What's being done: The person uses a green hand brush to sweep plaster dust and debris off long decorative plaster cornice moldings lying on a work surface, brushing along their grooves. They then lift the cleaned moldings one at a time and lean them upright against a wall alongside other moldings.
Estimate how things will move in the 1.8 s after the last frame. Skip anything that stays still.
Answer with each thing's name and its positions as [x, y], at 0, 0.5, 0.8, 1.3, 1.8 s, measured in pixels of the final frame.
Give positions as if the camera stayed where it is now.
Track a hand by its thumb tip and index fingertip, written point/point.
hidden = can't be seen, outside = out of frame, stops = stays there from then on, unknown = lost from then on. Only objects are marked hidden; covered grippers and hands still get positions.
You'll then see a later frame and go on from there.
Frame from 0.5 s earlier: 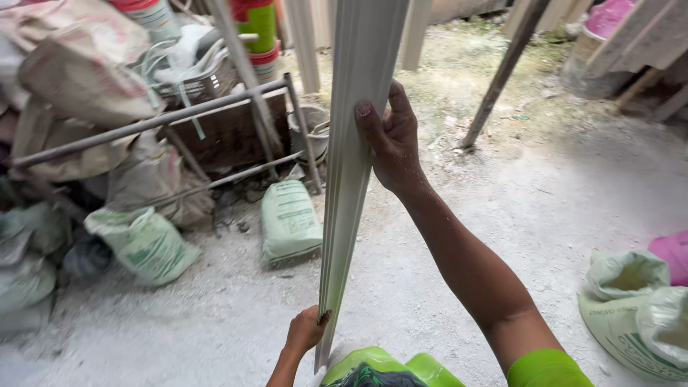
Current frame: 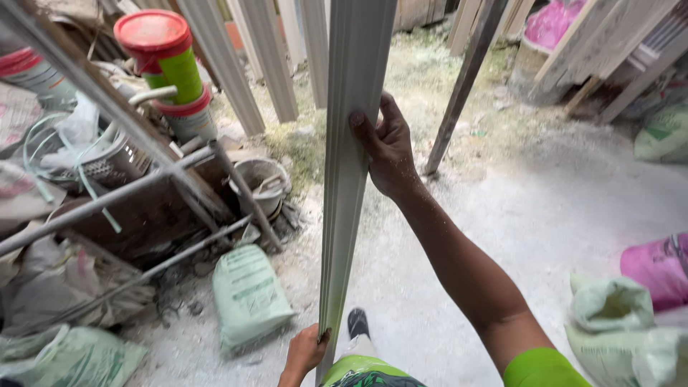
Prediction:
long white plaster cornice molding: [346, 177] [374, 58] outside outside outside
left hand: [330, 328]/[323, 331] [347, 209]/[343, 209] [357, 151]/[359, 144] [376, 74]/[377, 71] [407, 17]/[407, 19]
right hand: [359, 116]/[358, 92] outside outside outside outside

